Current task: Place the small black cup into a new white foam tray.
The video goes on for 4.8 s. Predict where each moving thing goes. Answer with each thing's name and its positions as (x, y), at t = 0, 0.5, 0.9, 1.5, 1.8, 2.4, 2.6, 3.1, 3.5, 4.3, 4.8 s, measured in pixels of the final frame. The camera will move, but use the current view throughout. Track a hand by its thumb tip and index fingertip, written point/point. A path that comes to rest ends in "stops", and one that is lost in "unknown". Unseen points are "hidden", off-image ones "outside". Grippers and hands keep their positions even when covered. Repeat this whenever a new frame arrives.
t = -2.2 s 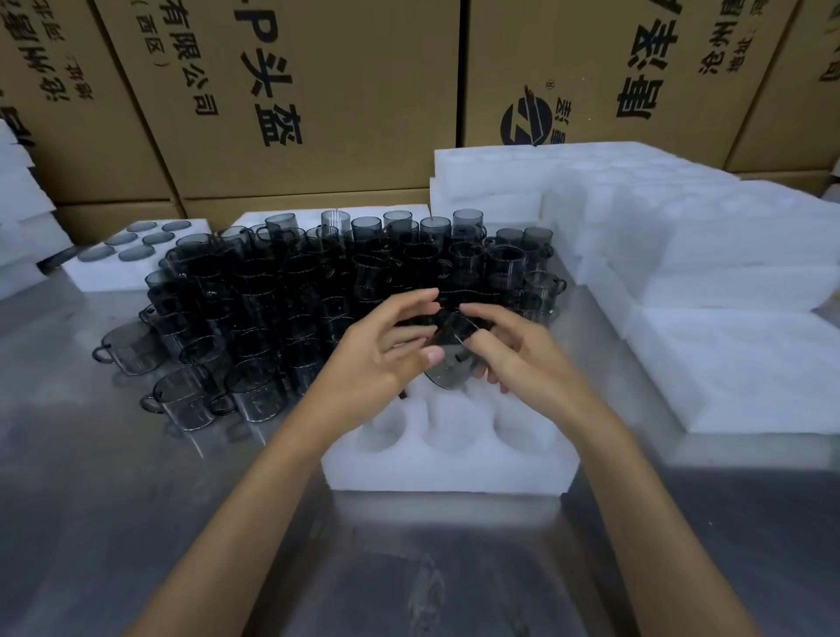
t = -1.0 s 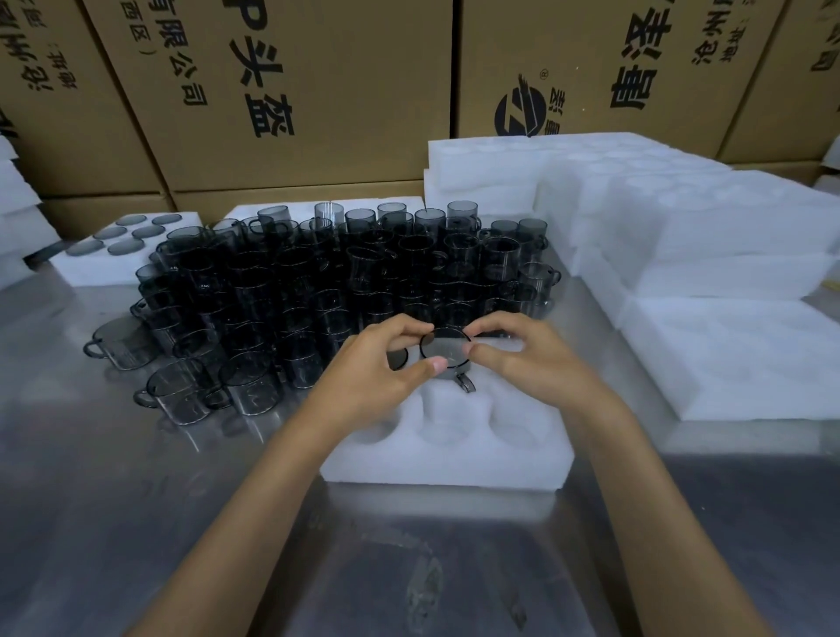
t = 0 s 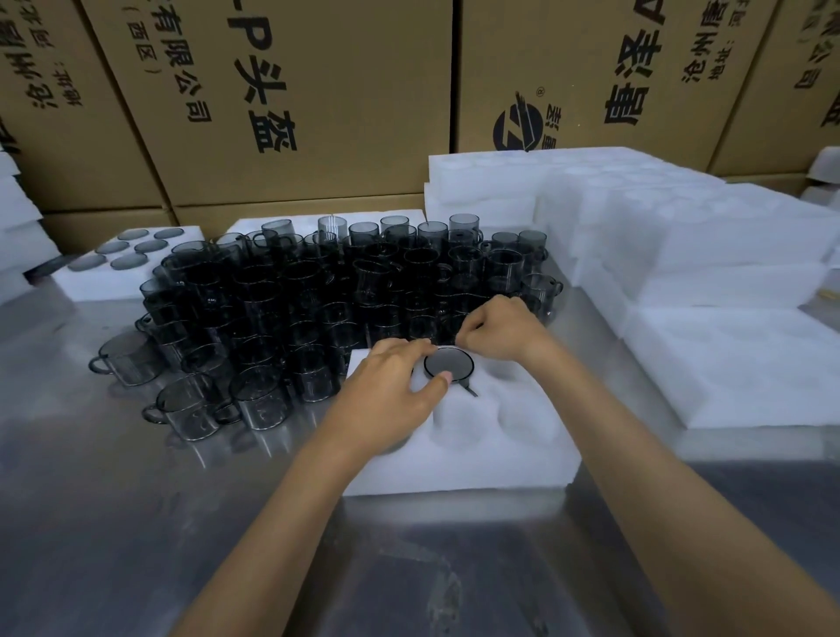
small black glass cup: hidden (484, 318) (522, 338) (516, 357) (509, 364) (494, 361) stops
small black glass cup: hidden hidden hidden hidden hidden hidden hidden (532, 293) (492, 316) (373, 391) (363, 409)
left hand: (446, 371)/(437, 342) (439, 343)/(430, 284) (516, 360)/(511, 301) (507, 355)/(503, 325) (498, 360)/(495, 335) (469, 355)/(482, 333) (471, 354)/(484, 334) (458, 329)/(465, 282) (472, 349)/(468, 266) (352, 357)/(367, 328) (347, 380)/(354, 369)
right hand: (461, 336)/(454, 347) (508, 321)/(494, 322) (553, 337)/(534, 329) (538, 356)/(528, 331) (529, 366)/(519, 348) (544, 344)/(524, 323) (520, 354)/(502, 337) (534, 327)/(544, 316) (505, 350)/(504, 330) (356, 424)/(370, 358) (347, 437)/(355, 379)

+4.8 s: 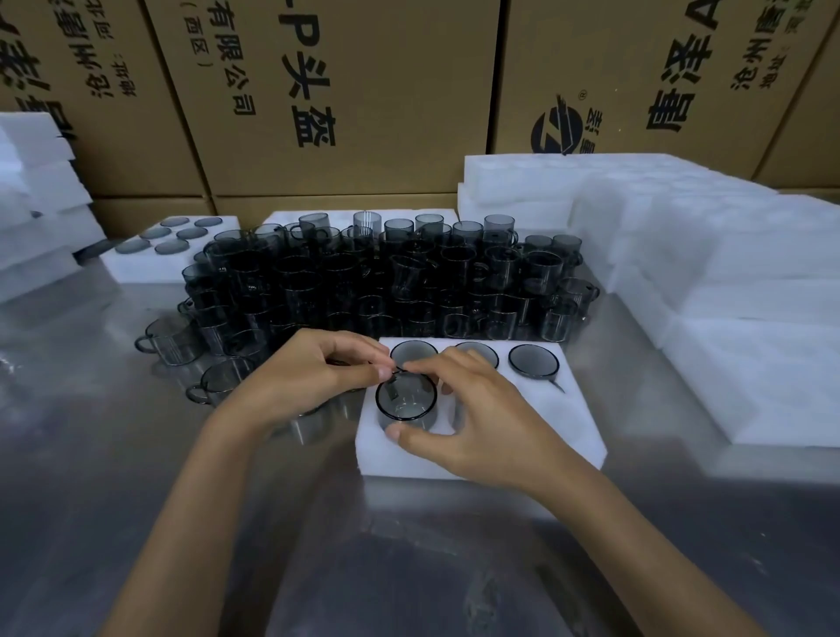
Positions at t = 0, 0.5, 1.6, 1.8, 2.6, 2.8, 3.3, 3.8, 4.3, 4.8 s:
small black glass cup: (407, 401) (408, 412) hidden hidden (419, 412) stops
small black glass cup: hidden hidden (496, 316) (506, 342) (480, 400) (481, 402) (478, 411) stops
small black glass cup: (297, 385) (297, 385) (297, 385) (297, 385) (297, 385) (297, 385) (297, 385) (297, 385) (298, 387) (329, 309)
left hand: (390, 371)/(396, 361) (393, 376)/(402, 339) (507, 345)/(486, 283) (527, 383)/(490, 319) (483, 437)/(475, 371) (469, 386)/(479, 363) (473, 405)/(458, 335) (468, 403)/(451, 339) (314, 397)/(315, 369) (334, 308)/(321, 307)
right hand: (391, 427)/(398, 371) (404, 419)/(400, 381) (505, 338)/(507, 294) (519, 324)/(512, 312) (488, 377)/(485, 392) (492, 370)/(487, 377) (487, 389)/(504, 329) (483, 393)/(508, 332) (536, 343)/(534, 330) (540, 343)/(534, 337)

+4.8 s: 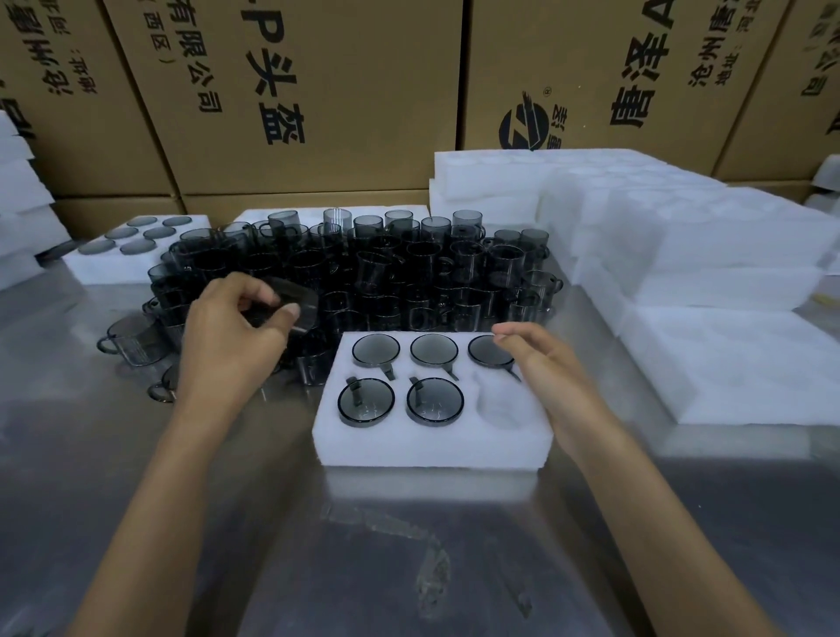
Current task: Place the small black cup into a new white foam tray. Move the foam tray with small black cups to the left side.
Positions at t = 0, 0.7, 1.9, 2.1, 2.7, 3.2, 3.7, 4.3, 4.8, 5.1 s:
white foam tray: (433, 401) (433, 401) (433, 401) (433, 401) (433, 401) (487, 359) (389, 229) (136, 164) (146, 217) (146, 212)
small black glass cup: (375, 351) (375, 351) (375, 351) (375, 351) (375, 351) (412, 307) (300, 197) (86, 148) (103, 212) (102, 204)
small black glass cup: (433, 351) (433, 351) (433, 351) (433, 351) (433, 351) (475, 308) (369, 175) (120, 138) (130, 199) (130, 192)
small black glass cup: (490, 352) (490, 352) (490, 352) (490, 352) (490, 352) (536, 308) (435, 155) (146, 130) (154, 187) (154, 181)
small black glass cup: (366, 401) (366, 401) (366, 401) (366, 401) (366, 401) (419, 353) (305, 252) (139, 158) (147, 220) (142, 208)
small black glass cup: (434, 401) (434, 401) (434, 401) (434, 401) (434, 401) (495, 351) (390, 227) (168, 146) (170, 205) (167, 197)
small black glass cup: (287, 305) (478, 337) (516, 394) (513, 400) (507, 402) (570, 352) (463, 192) (187, 135) (189, 191) (187, 185)
left hand: (292, 304)/(278, 303) (453, 367)/(450, 296) (489, 383)/(490, 363) (492, 401)/(494, 378) (481, 394)/(490, 369) (371, 299)/(341, 285) (305, 257)/(318, 249) (151, 157)/(109, 183) (168, 227)/(132, 217) (131, 215)/(102, 222)
right hand: (495, 333)/(490, 328) (451, 371)/(459, 295) (517, 362)/(507, 321) (514, 385)/(511, 327) (506, 392)/(490, 363) (567, 354)/(548, 322) (514, 319)/(503, 308) (386, 323)/(383, 305) stops

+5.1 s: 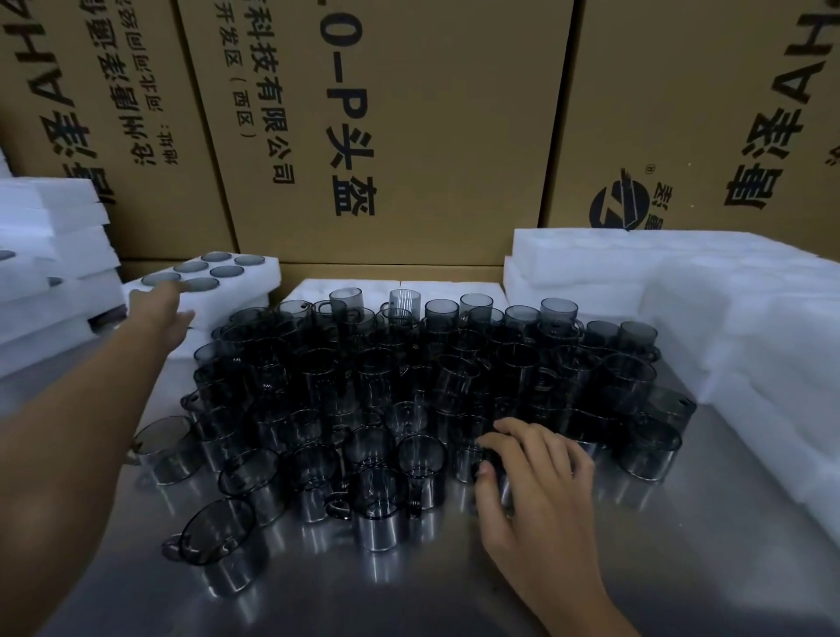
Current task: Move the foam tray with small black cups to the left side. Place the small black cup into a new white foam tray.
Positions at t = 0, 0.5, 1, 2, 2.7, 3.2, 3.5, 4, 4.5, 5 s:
small black glass cup: hidden hidden hidden (615, 486) (603, 482) (549, 452) (551, 476) (533, 522) (488, 525) (481, 537)
left hand: (188, 290)/(158, 295) (257, 275)/(233, 260) (546, 461)/(550, 398) (594, 538)/(584, 506) (433, 534)/(470, 485) (442, 515)/(469, 481) (524, 510)/(523, 417) (511, 577)/(525, 475) (514, 600)/(485, 478) (472, 545)/(487, 500)
right hand: (487, 470)/(477, 446) (494, 473)/(487, 452) (628, 552)/(623, 511) outside (620, 497)/(577, 466) (560, 483)/(548, 477) (571, 529)/(571, 517) (542, 589)/(573, 464) (530, 562)/(512, 471) (527, 574)/(491, 499)

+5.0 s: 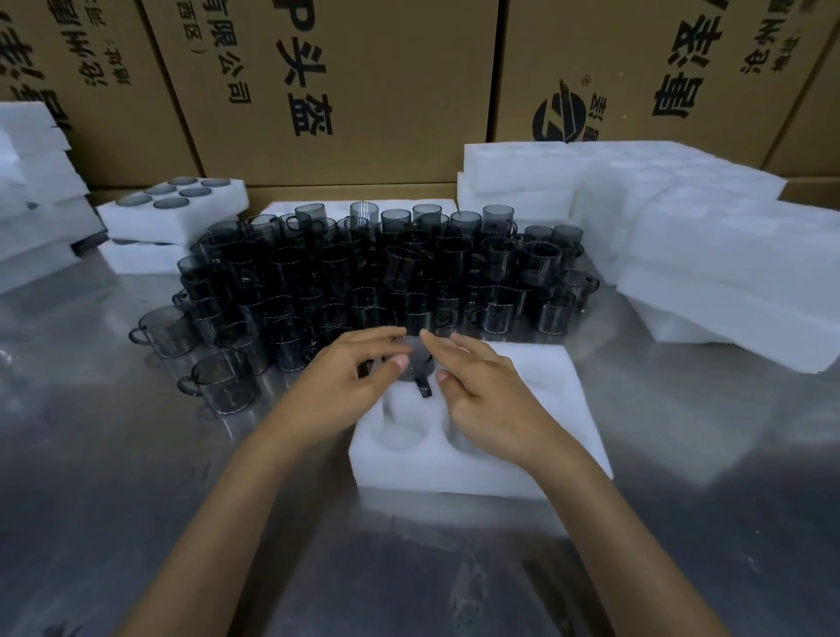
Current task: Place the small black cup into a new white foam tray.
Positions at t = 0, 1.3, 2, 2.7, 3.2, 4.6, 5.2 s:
small black glass cup: (400, 268) (400, 268) (419, 279) (472, 346) (476, 360) (458, 362) (458, 362)
small black glass cup: hidden hidden hidden hidden hidden (564, 269) (508, 318)
left hand: (403, 357)/(416, 332) (396, 355)/(414, 337) (406, 329)/(376, 261) (486, 371)/(476, 311) (476, 354)/(478, 327) (428, 352)/(453, 333) (530, 362)/(497, 276)
right hand: (441, 371)/(419, 331) (427, 295)/(420, 268) (446, 296)/(437, 282) (511, 338)/(504, 333) (497, 371)/(488, 337) (552, 275)/(560, 265) (491, 327)/(543, 291)

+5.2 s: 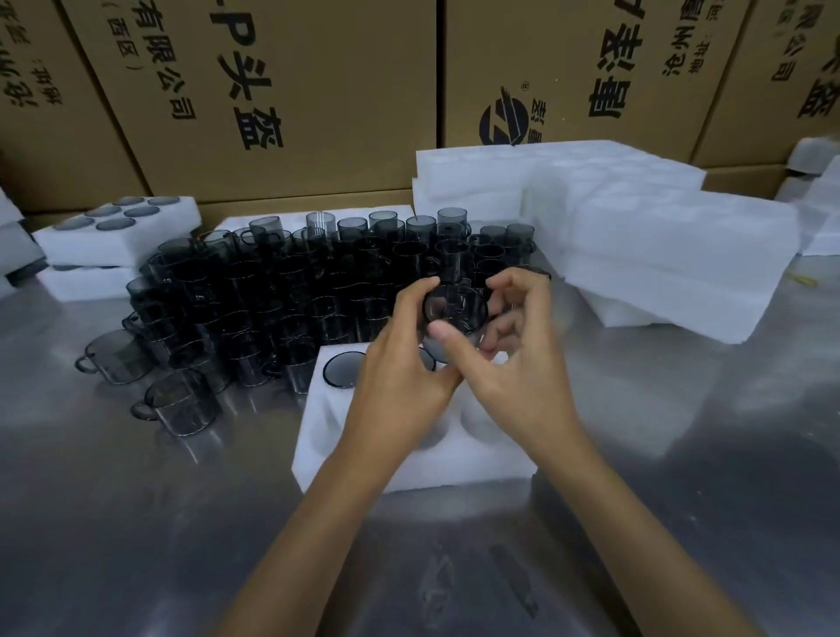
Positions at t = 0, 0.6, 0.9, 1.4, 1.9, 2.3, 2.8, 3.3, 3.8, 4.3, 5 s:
small black glass cup: (455, 314) (470, 336) (481, 343) (481, 348) (478, 352) (475, 355) stops
left hand: (480, 355)/(443, 275) (468, 364)/(479, 297) (483, 364)/(481, 306) (474, 368)/(481, 311) (458, 349)/(473, 316) (458, 344)/(470, 317) (457, 352)/(469, 331) (463, 357)/(472, 334) (457, 358)/(469, 336) (434, 337)/(444, 327) (475, 346)/(462, 257)
right hand: (439, 324)/(486, 286) (495, 341)/(498, 336) (497, 358)/(506, 360) (502, 340)/(491, 318) (491, 348)/(487, 322) (492, 349)/(484, 331) (488, 355)/(482, 337) (493, 362)/(483, 342) (490, 359)/(484, 331) (516, 322)/(522, 291) (500, 328)/(508, 322)

